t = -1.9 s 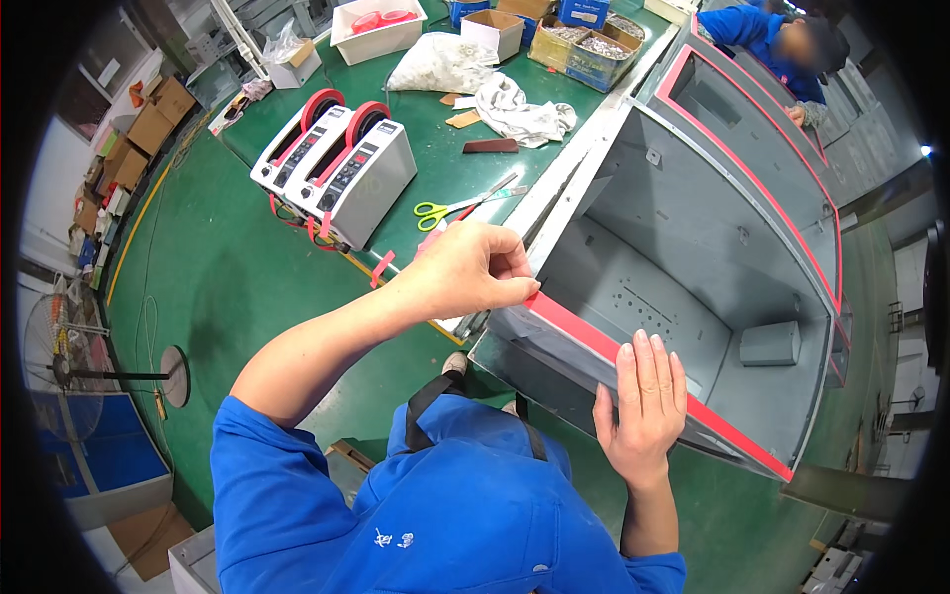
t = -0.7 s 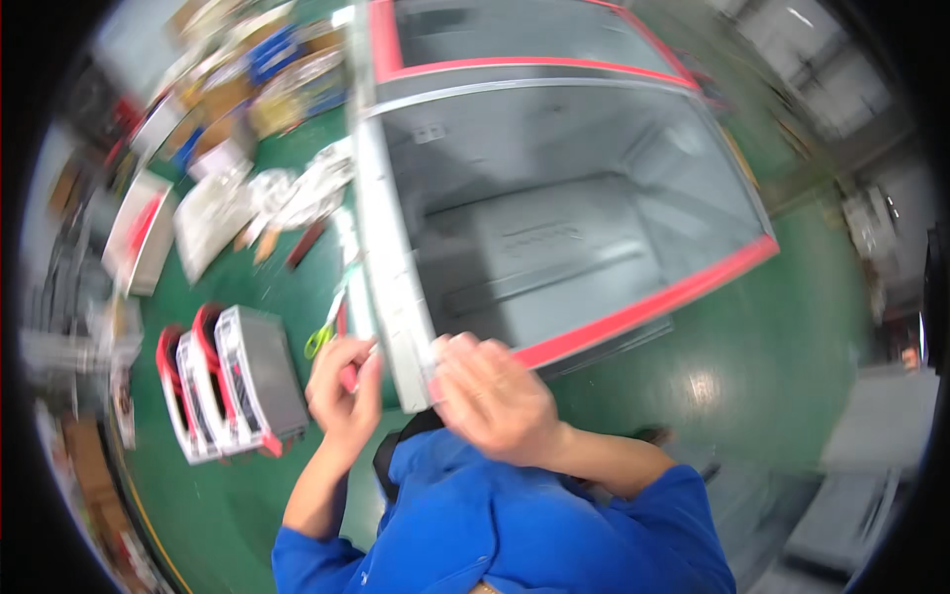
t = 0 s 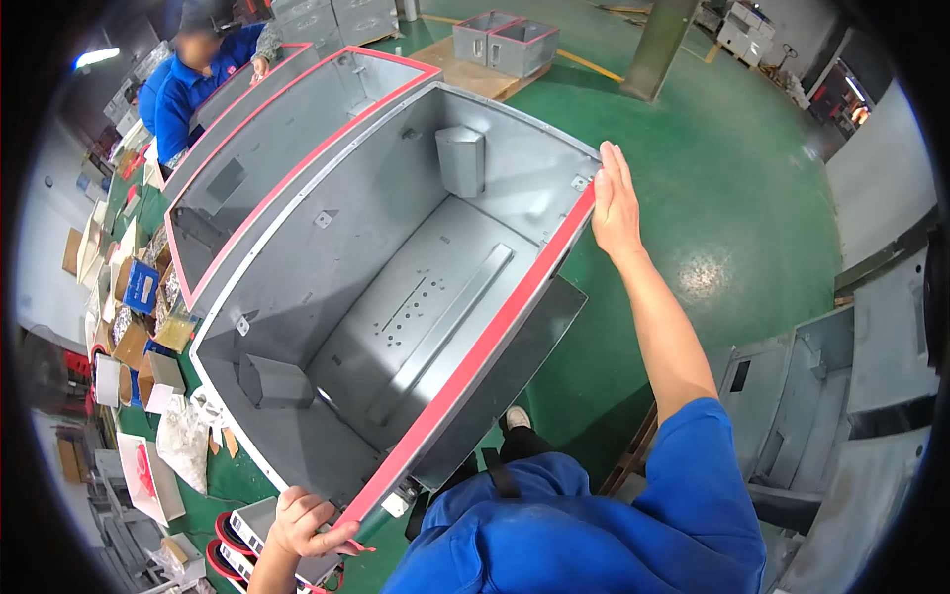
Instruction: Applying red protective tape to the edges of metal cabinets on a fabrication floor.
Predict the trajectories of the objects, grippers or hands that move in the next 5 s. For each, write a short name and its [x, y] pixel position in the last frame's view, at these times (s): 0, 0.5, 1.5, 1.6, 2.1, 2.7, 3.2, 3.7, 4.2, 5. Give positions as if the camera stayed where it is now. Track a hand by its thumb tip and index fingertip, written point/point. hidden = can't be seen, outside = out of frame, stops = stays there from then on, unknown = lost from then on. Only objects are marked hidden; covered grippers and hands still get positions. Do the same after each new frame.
gray metal cabinet: [401, 304] [417, 324] [438, 288] [438, 287] [451, 239] [451, 239] [451, 239] [451, 239] [462, 251] [448, 315]
red tape strip: [482, 353] [530, 360] [537, 302] [533, 300] [543, 288] [532, 283] [526, 286] [527, 282] [515, 301] [528, 324]
left hand: [363, 549]/[359, 527] [470, 547]/[468, 517] [542, 358]/[534, 313] [558, 316]/[546, 276] [609, 163]/[594, 169] [604, 160]/[599, 169] [605, 160]/[599, 168] [606, 159]/[599, 168] [539, 204]/[527, 191] [412, 525]/[396, 495]
right hand: [599, 173]/[605, 147] [570, 260]/[570, 221] [614, 143]/[598, 135] [609, 141]/[593, 136] [614, 139]/[610, 135] [607, 141]/[602, 139] [606, 141]/[600, 139] [609, 137]/[605, 132] [593, 136]/[586, 139] [563, 233]/[573, 217]

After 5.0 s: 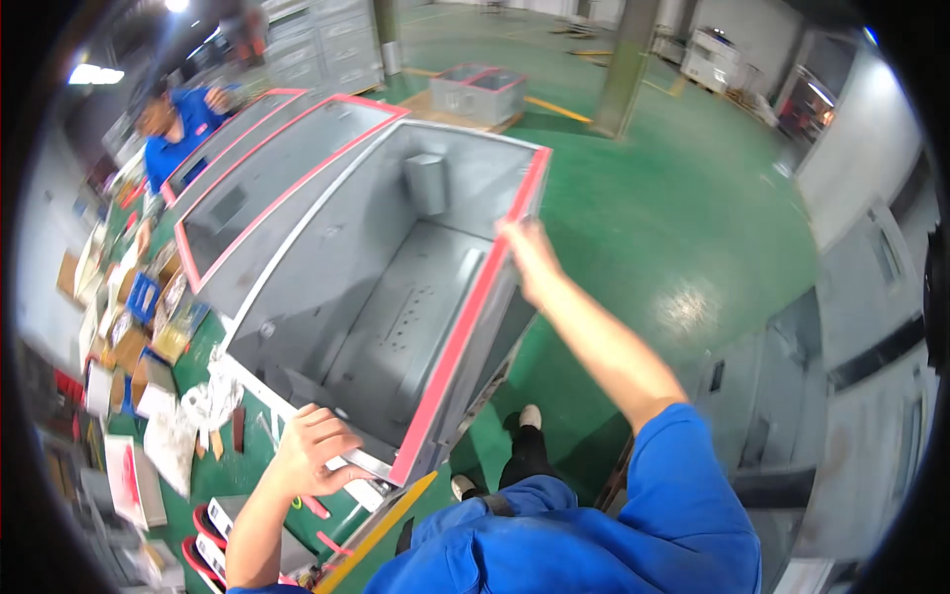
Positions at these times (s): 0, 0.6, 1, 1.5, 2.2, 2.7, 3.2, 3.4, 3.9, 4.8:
gray metal cabinet: [401, 297] [431, 316] [471, 304] [530, 243] [421, 303] [398, 289] [394, 300] stops
red tape strip: [472, 309] [549, 299] [580, 257] [576, 144] [364, 191] [305, 215] stops
left hand: [370, 481]/[354, 447] [516, 498]/[497, 481] [311, 315]/[345, 283] [469, 303]/[455, 276] [519, 357]/[498, 366] [516, 327]/[500, 317] outside unknown
right hand: [493, 228]/[507, 220] [509, 452]/[478, 444] [569, 410]/[541, 398] [644, 324]/[618, 320] [607, 237]/[585, 240] [550, 220]/[536, 223] [498, 422]/[500, 420] [471, 464]/[468, 462] [447, 481]/[444, 476] [455, 516]/[437, 507]

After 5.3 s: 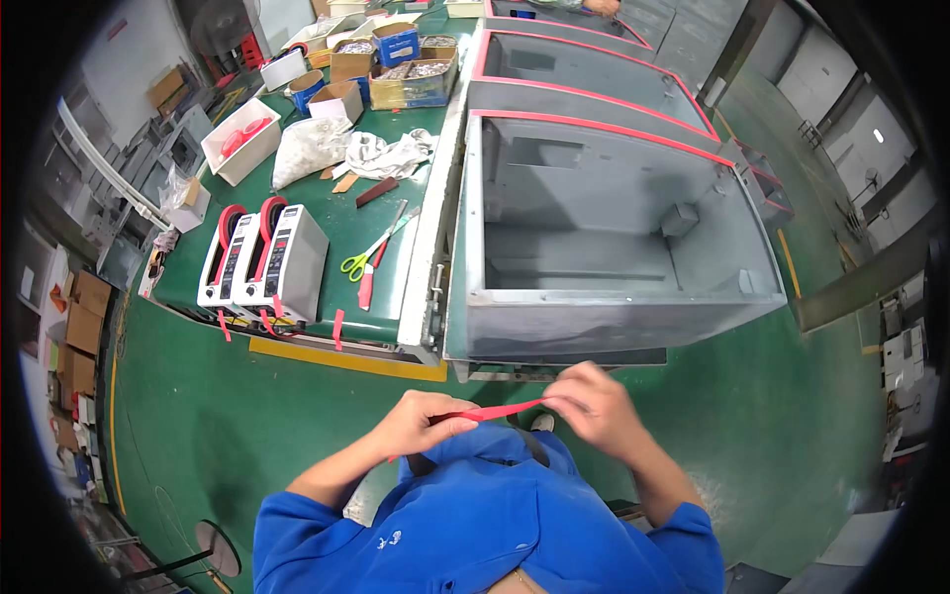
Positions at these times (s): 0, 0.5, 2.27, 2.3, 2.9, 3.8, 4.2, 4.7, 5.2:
red tape strip: [497, 411] [637, 372] [573, 423] [581, 422] [653, 421] [687, 391] [702, 348] [734, 291] [696, 288]
left hand: [468, 425]/[473, 410] [519, 383]/[521, 348] [538, 420]/[540, 417] [547, 420]/[549, 416] [619, 422]/[616, 416] [661, 385]/[663, 378] [596, 345]/[588, 340] [500, 308]/[486, 299] [422, 296]/[417, 289]
right hand: [556, 402]/[555, 393] [744, 367]/[745, 364] [600, 456]/[587, 460] [620, 449]/[599, 457] [752, 319]/[773, 296] [693, 399]/[682, 387] [758, 352]/[754, 351] [816, 284]/[813, 286] [791, 284]/[789, 285]

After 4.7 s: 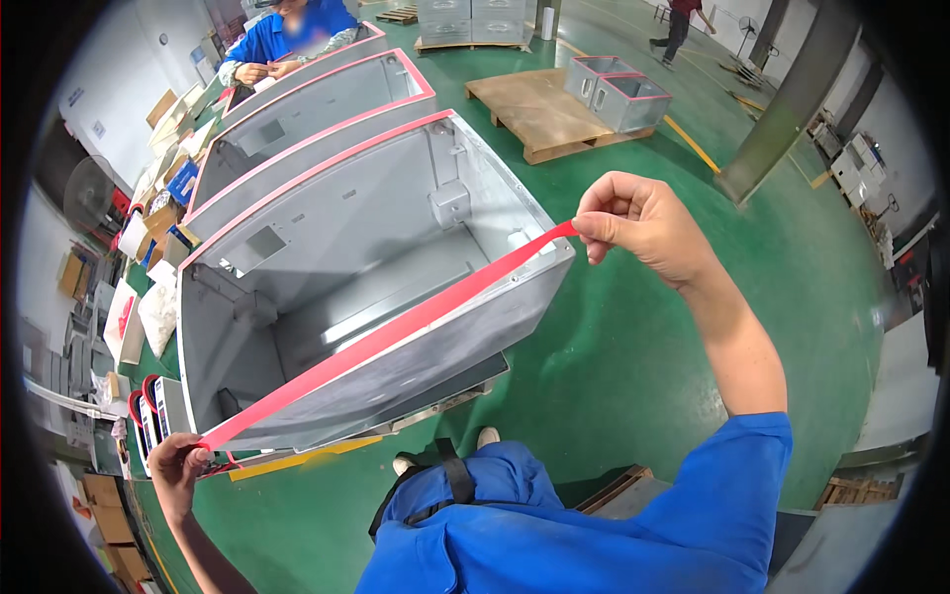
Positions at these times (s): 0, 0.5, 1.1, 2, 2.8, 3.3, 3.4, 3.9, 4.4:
red tape strip: [386, 336] [384, 333] [386, 326] [390, 333] [390, 333] [389, 335] [389, 335] [382, 343] [373, 350]
left hand: [204, 450]/[199, 445] [196, 443]/[192, 440] [187, 434]/[186, 437] stops
right hand: [580, 217]/[584, 220] [565, 228]/[569, 228] [561, 238]/[566, 237] [562, 248]/[566, 244] [563, 249]/[568, 244] [565, 248]/[568, 244] [564, 248]/[568, 242] [565, 236]/[566, 240] [567, 237]/[570, 240]

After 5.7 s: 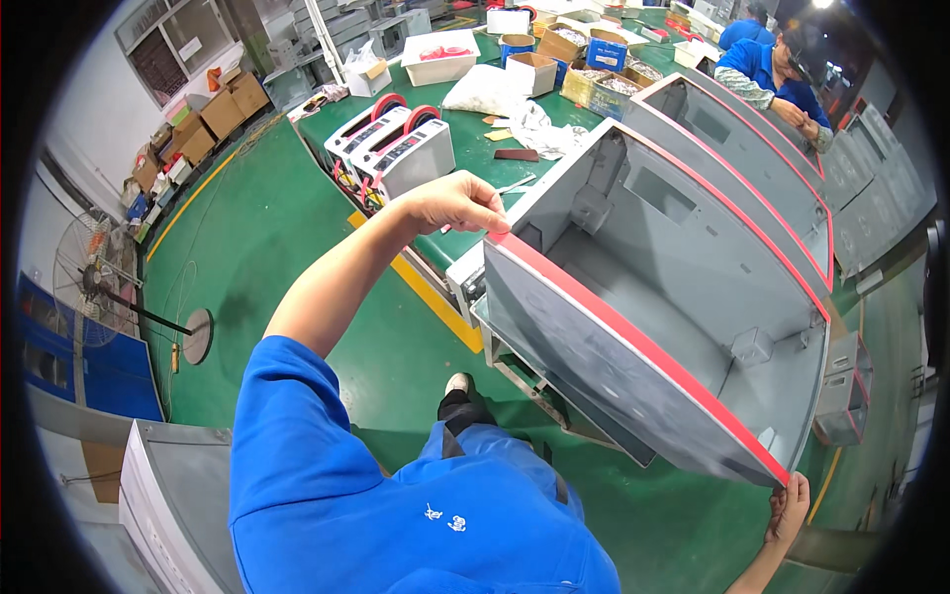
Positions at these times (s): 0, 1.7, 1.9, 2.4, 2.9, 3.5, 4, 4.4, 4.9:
red tape strip: [661, 356] [694, 387] [694, 388] [693, 388] [694, 391] [692, 389] [684, 386] [683, 385] [676, 389]
left hand: [504, 227]/[498, 228] [468, 198]/[457, 195] [467, 198]/[458, 194] [466, 199]/[457, 194] [469, 200]/[458, 196] [469, 201]/[458, 197] [468, 204]/[458, 201] [472, 209]/[461, 206] [472, 221]/[457, 214]

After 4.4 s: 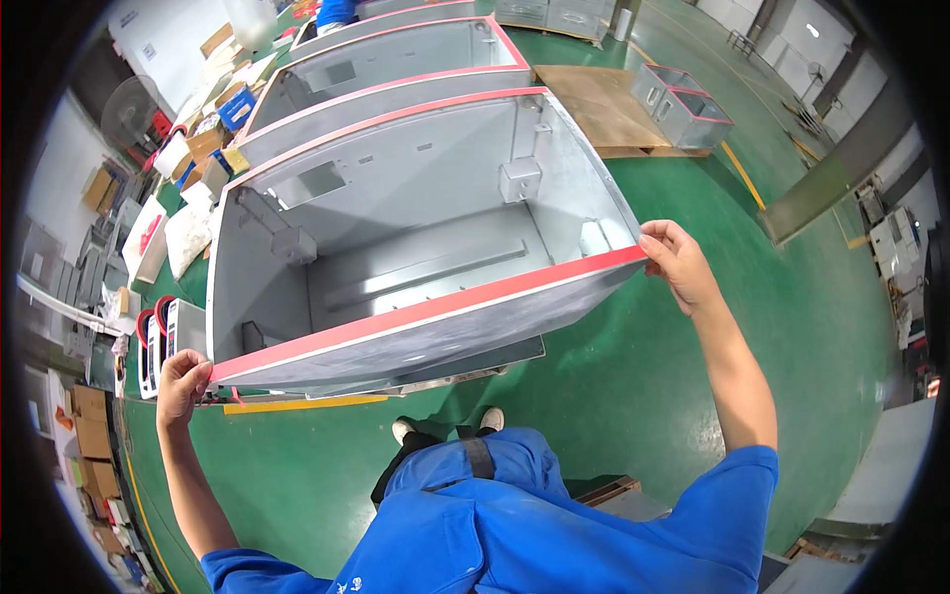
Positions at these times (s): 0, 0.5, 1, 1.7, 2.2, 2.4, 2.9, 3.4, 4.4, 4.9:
red tape strip: [427, 309] [422, 322] [439, 351] [405, 329] [386, 334] [375, 336] [366, 336] [353, 339] [330, 344] [318, 343]
left hand: [206, 364]/[202, 370] [213, 372]/[204, 378] [216, 379]/[207, 382] [214, 378]/[206, 381] [217, 377]/[207, 381] [217, 374]/[210, 378] [219, 375]/[212, 375] [222, 372]/[216, 374] [225, 368]/[223, 372] [230, 369]/[228, 370]
right hand: [643, 237]/[640, 234] [652, 243]/[652, 240] [669, 254]/[673, 236] [596, 302]/[568, 252] [576, 311]/[545, 263] [578, 310]/[550, 262] [511, 325]/[494, 269] [431, 349]/[403, 310] [345, 377]/[315, 333] [330, 376]/[297, 339]

